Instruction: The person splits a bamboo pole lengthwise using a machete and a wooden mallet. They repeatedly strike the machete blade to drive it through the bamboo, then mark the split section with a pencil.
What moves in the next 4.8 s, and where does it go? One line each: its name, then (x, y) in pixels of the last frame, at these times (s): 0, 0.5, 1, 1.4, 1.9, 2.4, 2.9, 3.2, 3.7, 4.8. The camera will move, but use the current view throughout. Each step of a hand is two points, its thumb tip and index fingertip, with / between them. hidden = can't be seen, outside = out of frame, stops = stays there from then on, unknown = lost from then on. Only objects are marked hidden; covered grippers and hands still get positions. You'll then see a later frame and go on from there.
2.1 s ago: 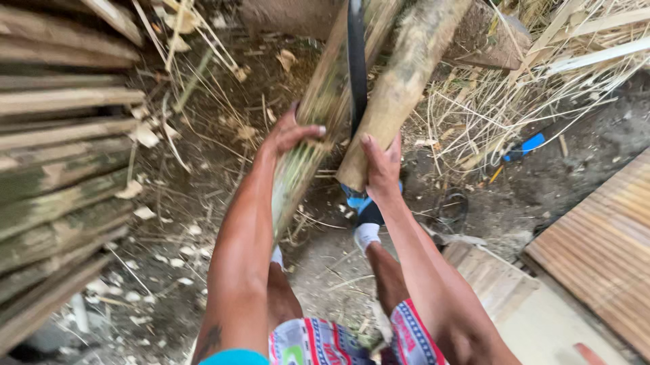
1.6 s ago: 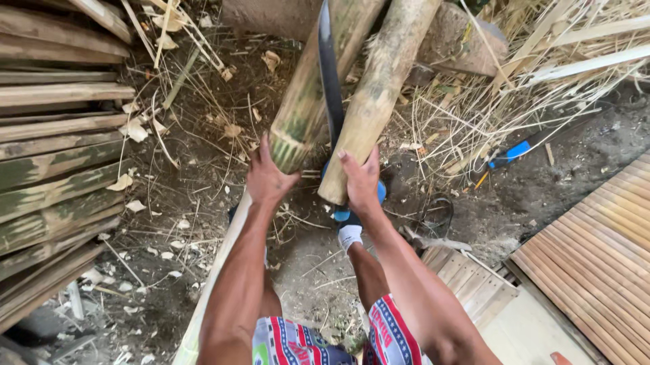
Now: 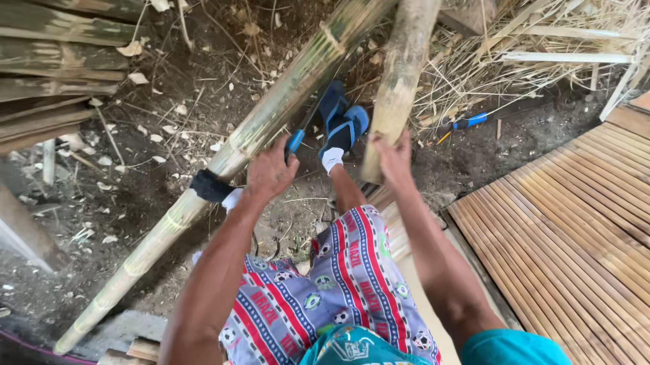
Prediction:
machete with blue handle: (308, 117) (286, 123) (278, 118) (273, 111) (270, 115) (253, 125) (227, 143) (225, 140) (201, 161) (197, 185)
short thick wooden club mallet: (401, 76) (386, 79) (438, 61) (441, 53) (399, 54) (293, 106) (482, 50) (280, 117) (451, 100) (251, 147)
left hand: (292, 157)/(285, 138) (279, 147)/(270, 121) (267, 141)/(261, 123) (260, 136)/(254, 117) (256, 146)/(248, 129) (249, 154)/(246, 129) (233, 165)/(225, 154) (242, 160)/(242, 149) (235, 181)/(227, 160) (203, 184)/(203, 179)
right hand: (374, 139)/(387, 126) (375, 148)/(388, 131) (413, 117)/(435, 87) (414, 95)/(445, 63) (391, 104)/(423, 76) (303, 165)/(323, 131) (387, 96)/(424, 87) (285, 166)/(306, 149) (403, 151)/(416, 137) (262, 197)/(280, 170)

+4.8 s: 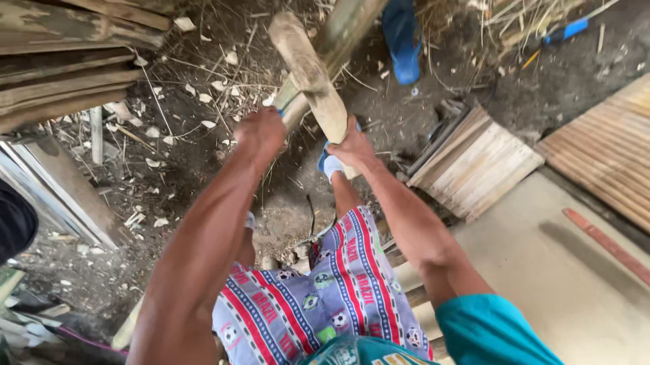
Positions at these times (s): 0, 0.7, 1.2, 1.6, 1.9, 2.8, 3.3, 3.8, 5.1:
long green bamboo pole: (297, 103) (297, 103) (297, 103) (297, 103) (297, 103) (190, 119) (195, 113) (274, 120) (291, 111)
machete with blue handle: (287, 102) (289, 102) (265, 129) (263, 134) (257, 152) (215, 113) (198, 110) (264, 122) (286, 89)
short thick wooden club mallet: (317, 86) (360, 66) (445, 51) (285, 136) (342, 102) (282, 138) (250, 124) (310, 127) (395, 60)
left hand: (272, 128)/(269, 126) (269, 133)/(264, 127) (249, 160)/(240, 144) (246, 161)/(244, 159) (236, 182)/(236, 166) (219, 154)/(205, 131) (187, 134)/(184, 126) (243, 134)/(242, 142) (250, 110)/(248, 100)
right hand: (333, 143)/(350, 112) (363, 88)/(400, 74) (433, 74)/(464, 53) (304, 180)/(323, 152) (341, 154)/(347, 141) (281, 182)/(295, 165) (257, 182)/(277, 150) (320, 180)/(337, 142) (385, 103)/(410, 72)

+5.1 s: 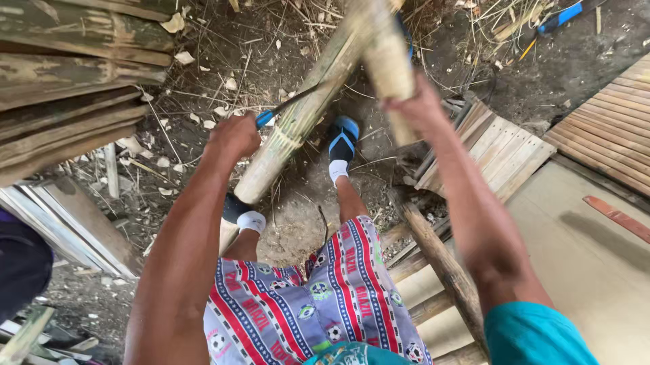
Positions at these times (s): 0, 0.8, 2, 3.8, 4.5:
machete with blue handle: (284, 104) (274, 121) (265, 154) (239, 181) (229, 206)
short thick wooden club mallet: (389, 63) (377, 73) (292, 143) (338, 152) (371, 153)
left hand: (252, 129)/(249, 120) (244, 150)/(241, 142) (245, 171)/(243, 165) (214, 212)/(209, 203) (212, 239)/(205, 227)
right hand: (384, 107)/(406, 73) (381, 116)/(399, 89) (309, 192)/(324, 166) (310, 161)/(327, 142) (341, 142)/(363, 128)

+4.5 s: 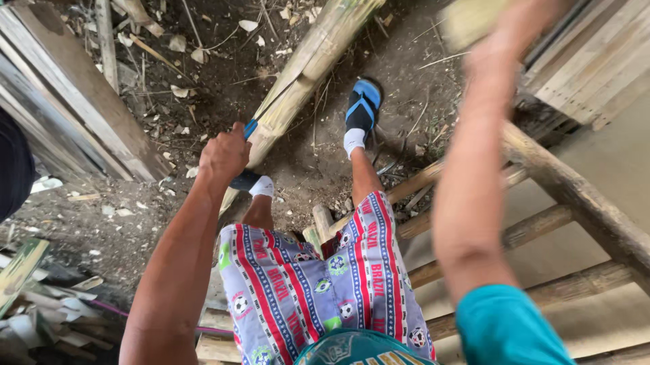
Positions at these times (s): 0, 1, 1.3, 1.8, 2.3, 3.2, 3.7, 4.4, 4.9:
machete with blue handle: (270, 103) (258, 134) (254, 138) (256, 129) (244, 137) (240, 149) (243, 143) (229, 166) (232, 171)
short thick wooden club mallet: (475, 18) (313, 98) (280, 114) (481, 87) (271, 115) (275, 140) (384, 100) (379, 117) (271, 154)
left hand: (249, 145)/(238, 132) (238, 166)/(232, 154) (235, 161)/(234, 154) (235, 153)/(236, 147) (220, 158)/(218, 152) (220, 165)/(217, 157) (220, 168)/(217, 153) (211, 201)/(202, 192) (218, 198)/(210, 188)

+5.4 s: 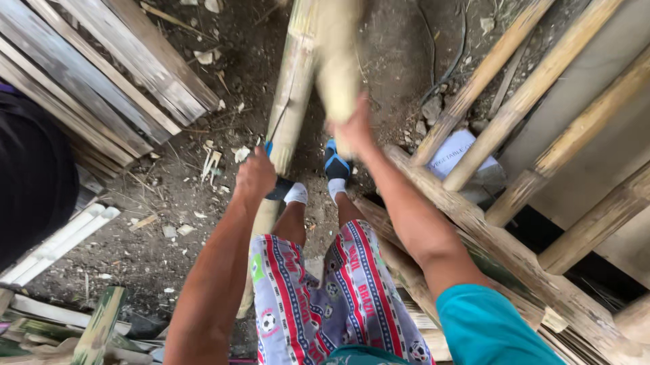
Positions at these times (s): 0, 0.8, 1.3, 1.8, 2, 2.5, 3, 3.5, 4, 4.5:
machete with blue handle: (278, 122) (263, 154) (266, 168) (267, 192) (268, 203) (270, 204) (267, 215) (258, 225) (251, 247) (247, 250)
short thick wooden club mallet: (340, 66) (386, 71) (388, 100) (287, 174) (321, 138) (289, 189) (407, 138) (317, 198) (269, 224) (382, 182)
left hand: (265, 160)/(258, 159) (253, 194)/(239, 181) (255, 201)/(248, 192) (266, 215)/(262, 211) (258, 227)/(254, 224) (274, 225)/(272, 221) (257, 242)/(255, 233) (247, 247)/(246, 243) (244, 263)/(240, 258) (242, 279)/(235, 271)
right hand: (325, 118)/(366, 82) (333, 113)/(357, 84) (385, 117)/(395, 94) (316, 208)/(321, 189) (345, 179)/(350, 164) (319, 222)/(329, 195) (387, 145)/(402, 132) (330, 229)/(336, 210) (293, 239)/(303, 218) (372, 182)/(385, 166)

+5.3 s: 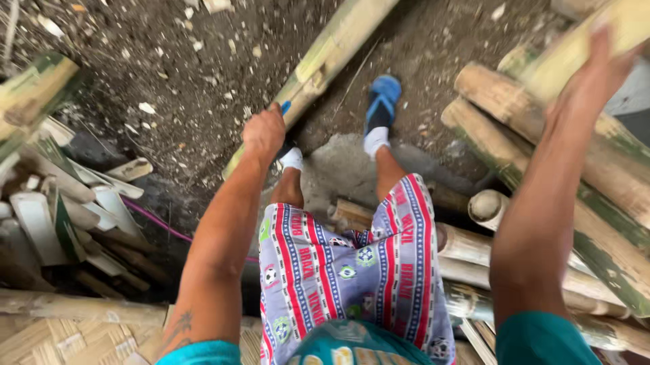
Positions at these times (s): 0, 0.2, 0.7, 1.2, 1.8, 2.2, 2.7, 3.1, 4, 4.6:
machete with blue handle: (297, 91) (301, 105) (285, 93) (269, 126) (272, 137) (258, 154) (253, 162) (248, 169) (246, 172) (227, 225)
short thick wooden club mallet: (584, 46) (433, 63) (525, 69) (300, 126) (371, 106) (371, 92) (276, 159) (425, 81) (276, 168) (259, 204)
left hand: (278, 119)/(275, 119) (279, 125)/(273, 120) (254, 115)/(252, 116) (260, 152)/(255, 145) (248, 168)/(249, 161) (238, 176)/(239, 172) (254, 188)/(247, 177) (229, 191)/(231, 186) (240, 199)/(233, 193) (240, 214)/(236, 208)
right hand: (536, 37)/(573, 25) (369, 105)/(389, 90) (509, 82)/(524, 64) (312, 160)/(318, 149) (346, 123)/(356, 114) (381, 133)/(385, 127) (291, 191)/(299, 187) (420, 81)/(407, 74) (287, 188)/(299, 180) (263, 226)/(276, 220)

